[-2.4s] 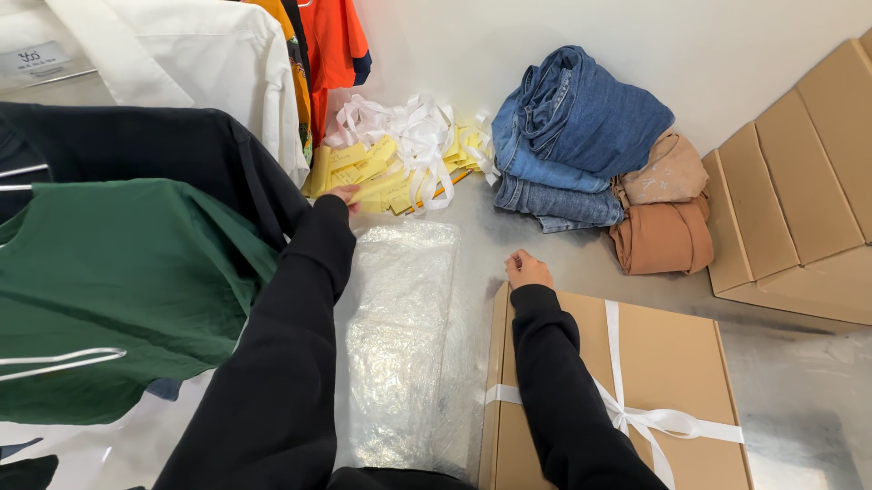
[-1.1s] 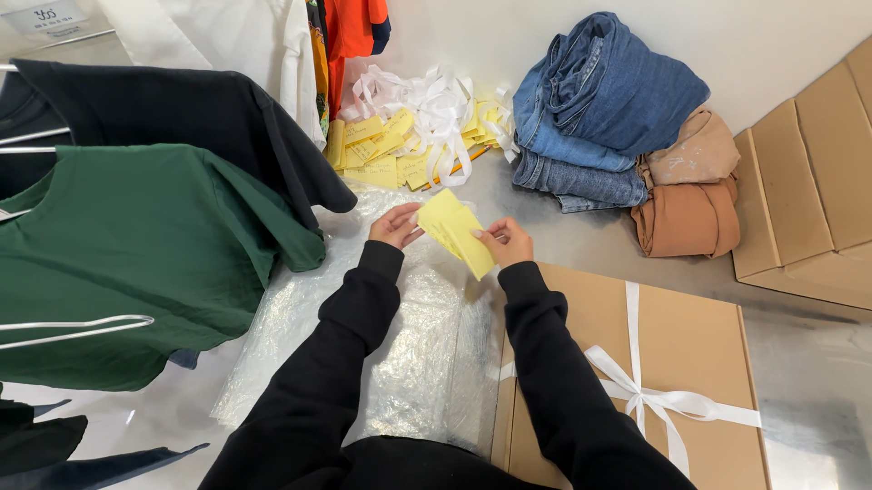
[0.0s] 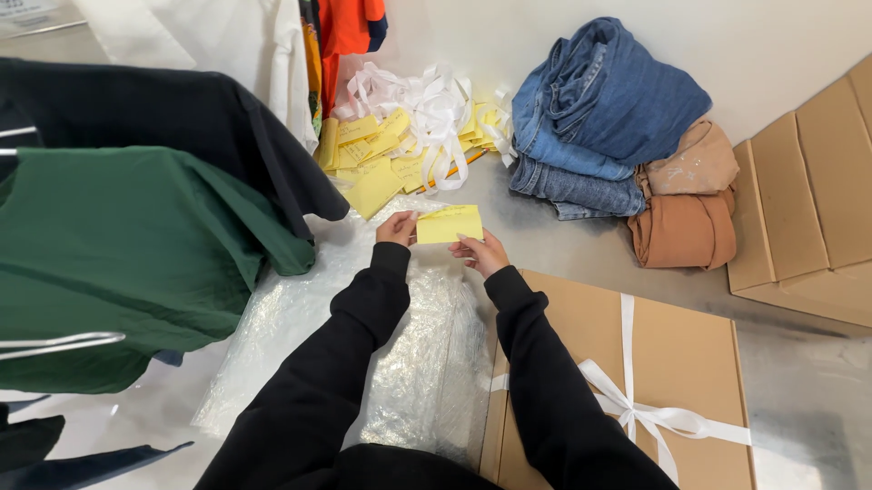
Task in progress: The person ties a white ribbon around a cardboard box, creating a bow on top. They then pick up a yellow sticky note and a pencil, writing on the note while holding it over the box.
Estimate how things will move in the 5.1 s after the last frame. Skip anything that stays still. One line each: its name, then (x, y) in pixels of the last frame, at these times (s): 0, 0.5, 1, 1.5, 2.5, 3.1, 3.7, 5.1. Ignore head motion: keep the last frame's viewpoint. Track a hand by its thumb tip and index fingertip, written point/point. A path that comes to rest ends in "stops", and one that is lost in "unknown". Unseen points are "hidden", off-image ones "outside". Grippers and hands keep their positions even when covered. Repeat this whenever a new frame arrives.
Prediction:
yellow sticky note pad with handwriting: (450, 225) (422, 223) (417, 227) (412, 231) (440, 283) (482, 386) (607, 394) (663, 336)
orange-yellow pencil: (454, 169) (454, 169) (460, 177) (486, 193) (493, 314) (552, 424) (699, 462) (764, 373)
left hand: (419, 210)/(417, 209) (391, 212)/(385, 212) (390, 212)/(385, 214) (391, 219)/(378, 207) (426, 343)/(433, 337) (448, 365)/(436, 346) (596, 417)/(592, 365) (648, 329)/(633, 320)
right hand: (457, 236)/(462, 234) (479, 199)/(476, 191) (478, 180)/(471, 161) (502, 189)/(499, 191) (455, 293)/(488, 281) (510, 383)/(533, 365) (625, 418)/(667, 409) (689, 338)/(716, 336)

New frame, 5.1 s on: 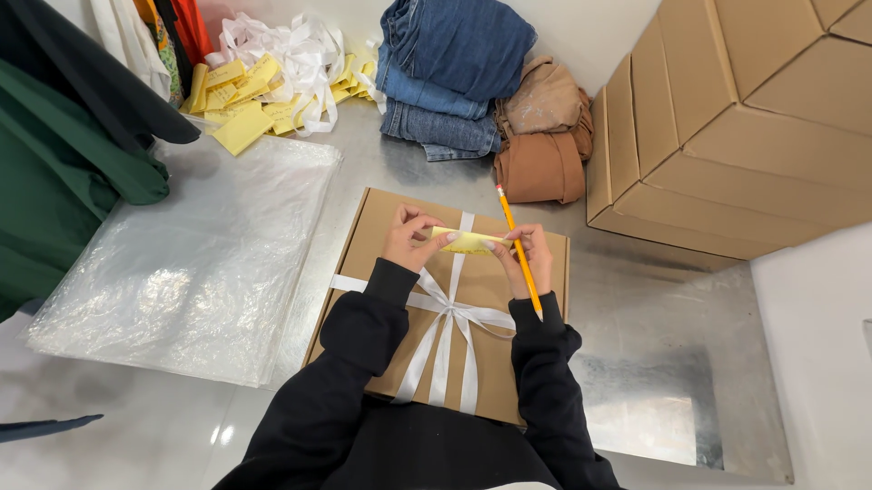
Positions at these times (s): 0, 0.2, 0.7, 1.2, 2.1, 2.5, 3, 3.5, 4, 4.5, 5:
yellow sticky note pad with handwriting: (467, 242) (468, 244) (470, 244) (476, 242) (479, 239) (475, 236) (478, 239) (474, 242) (498, 211) (468, 245) (476, 240)
orange-yellow pencil: (519, 252) (519, 252) (523, 254) (528, 251) (536, 247) (531, 244) (536, 245) (537, 246) (495, 249) (529, 243) (540, 247)
left hand: (453, 236)/(444, 230) (460, 231)/(460, 224) (463, 231)/(462, 222) (469, 243)/(462, 217) (465, 233)/(455, 205) (463, 233)/(457, 215) (468, 244)/(453, 216) (457, 232)/(445, 204) (486, 241)/(469, 207) (450, 231)/(446, 211) (457, 233)/(454, 212)
right hand: (488, 241)/(511, 237) (485, 242)/(510, 238) (489, 239)/(512, 238) (496, 234)/(523, 233) (498, 236)/(533, 230) (490, 241)/(527, 231) (496, 241)/(534, 231) (512, 236)/(537, 232) (462, 247)/(487, 238) (493, 240)/(528, 229) (499, 235)/(541, 237)

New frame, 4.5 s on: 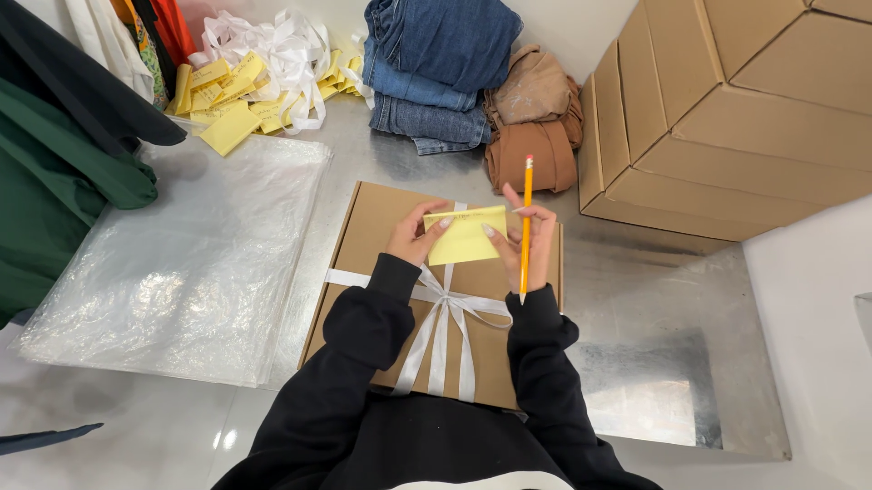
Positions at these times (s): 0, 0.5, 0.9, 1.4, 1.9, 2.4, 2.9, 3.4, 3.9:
orange-yellow pencil: (526, 229) (536, 232) (528, 235) (524, 236) (522, 244) (522, 246) (518, 239) (514, 243) (520, 246)
left hand: (447, 221)/(442, 201) (454, 221)/(450, 201) (455, 221)/(448, 199) (451, 219)/(445, 202) (452, 221)/(447, 211) (451, 215)/(441, 212) (463, 224)/(459, 215) (464, 227)/(457, 218) (446, 221)/(447, 227)
right hand: (489, 227)/(524, 214) (495, 222)/(537, 222) (492, 223)/(528, 223) (485, 231)/(521, 223) (484, 232)/(516, 231) stops

